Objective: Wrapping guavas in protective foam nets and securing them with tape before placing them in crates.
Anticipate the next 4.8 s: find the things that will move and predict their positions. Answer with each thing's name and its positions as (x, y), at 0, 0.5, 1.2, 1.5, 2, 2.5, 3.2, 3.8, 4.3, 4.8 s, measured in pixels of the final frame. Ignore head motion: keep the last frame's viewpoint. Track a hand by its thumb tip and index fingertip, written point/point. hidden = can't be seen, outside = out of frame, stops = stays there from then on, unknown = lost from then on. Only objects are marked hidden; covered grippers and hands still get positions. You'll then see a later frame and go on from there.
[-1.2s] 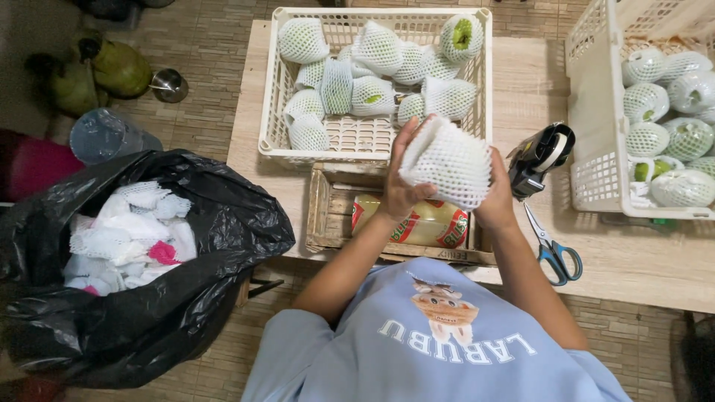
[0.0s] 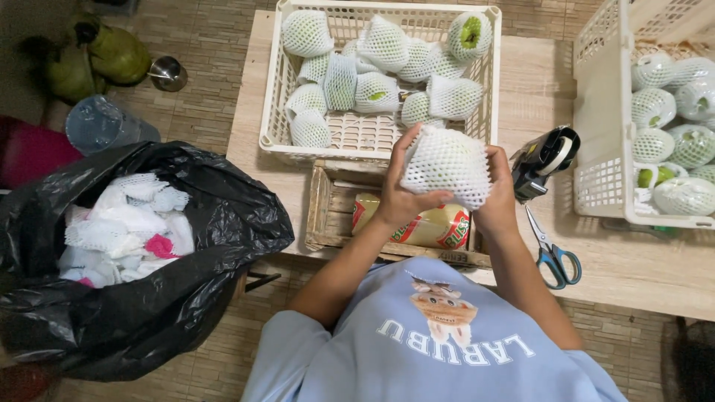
guava in white foam net: (447, 168) (442, 161) (446, 187) (513, 181) (539, 223) (466, 229) (485, 216) (505, 197) (490, 204) (431, 226)
cling film roll with red label: (411, 222) (411, 222) (411, 222) (411, 222) (414, 221) (410, 220) (409, 220) (415, 210) (419, 215) (423, 201)
left hand: (452, 199)/(417, 125) (442, 179)/(407, 123) (430, 222)/(414, 152) (401, 177)/(397, 171) (454, 218)/(449, 211) (458, 198)/(449, 203) (403, 229)/(397, 222) (432, 209)/(430, 167) (452, 180)/(463, 180) (480, 163)/(469, 174)
right hand: (451, 185)/(474, 155) (435, 204)/(478, 127) (440, 233)/(475, 158) (521, 206)/(523, 162) (550, 246)/(548, 200) (477, 249)/(463, 213) (505, 229)/(489, 186) (529, 218)/(506, 166) (493, 223)/(493, 174) (446, 229)/(437, 217)

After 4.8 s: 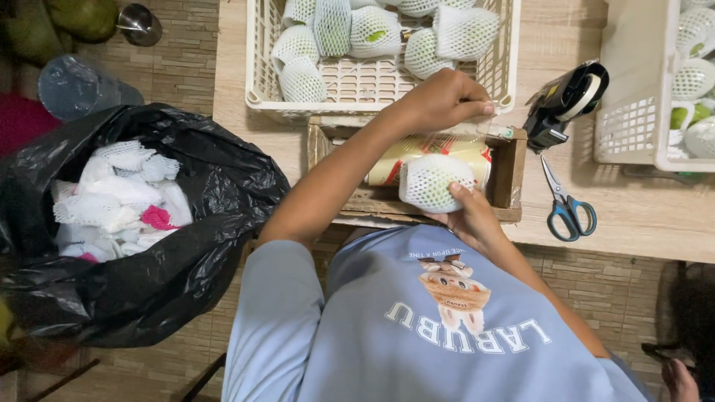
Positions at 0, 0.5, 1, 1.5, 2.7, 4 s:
guava in white foam net: (437, 183) (449, 155) (440, 165) (445, 147) (459, 154) (445, 169)
blue-handled scissors: (563, 204) (563, 204) (563, 204) (563, 204) (563, 204) (581, 206)
left hand: (494, 110)/(481, 123) (472, 195)/(464, 190) (414, 235)/(428, 217) (444, 144)/(439, 139) (458, 193)/(456, 133) (452, 182)/(436, 150)
right hand: (453, 186)/(443, 172) (484, 159)/(460, 165) (465, 152)/(443, 161) (453, 148)/(455, 129) (496, 142)/(454, 135) (575, 226)/(582, 226)

